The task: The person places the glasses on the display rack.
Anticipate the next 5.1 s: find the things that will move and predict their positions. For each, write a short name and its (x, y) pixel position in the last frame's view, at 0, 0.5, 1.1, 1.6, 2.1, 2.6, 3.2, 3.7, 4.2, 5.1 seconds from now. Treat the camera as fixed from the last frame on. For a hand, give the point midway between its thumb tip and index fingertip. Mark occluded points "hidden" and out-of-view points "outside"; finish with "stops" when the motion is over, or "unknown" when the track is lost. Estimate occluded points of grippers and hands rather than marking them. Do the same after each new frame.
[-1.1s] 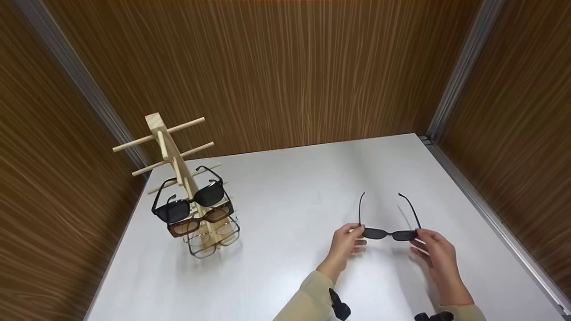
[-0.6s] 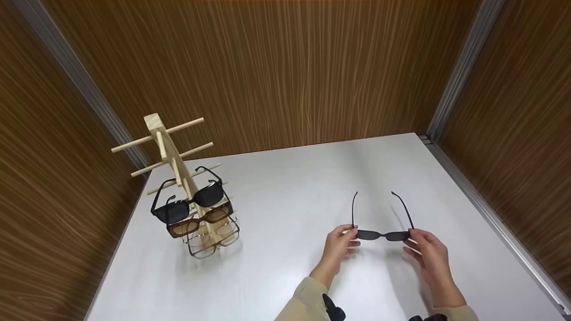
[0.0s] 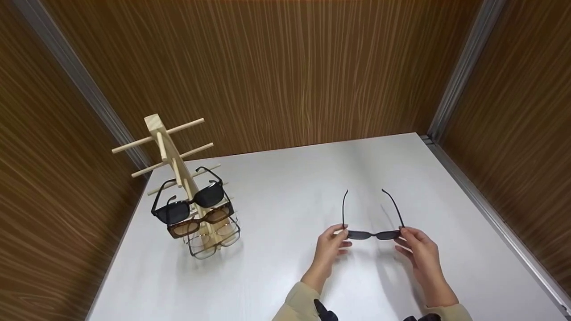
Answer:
narrow black sunglasses: (373, 235) (364, 234) (351, 235) (342, 235) (330, 236) (319, 234) (308, 228) (301, 219) (294, 211) (276, 200)
left hand: (352, 226) (342, 227) (331, 227) (320, 228) (308, 231) (296, 229) (283, 223) (274, 217) (266, 210) (244, 204)
right hand: (403, 227) (393, 226) (382, 226) (372, 224) (361, 225) (349, 222) (338, 214) (332, 204) (326, 194) (308, 180)

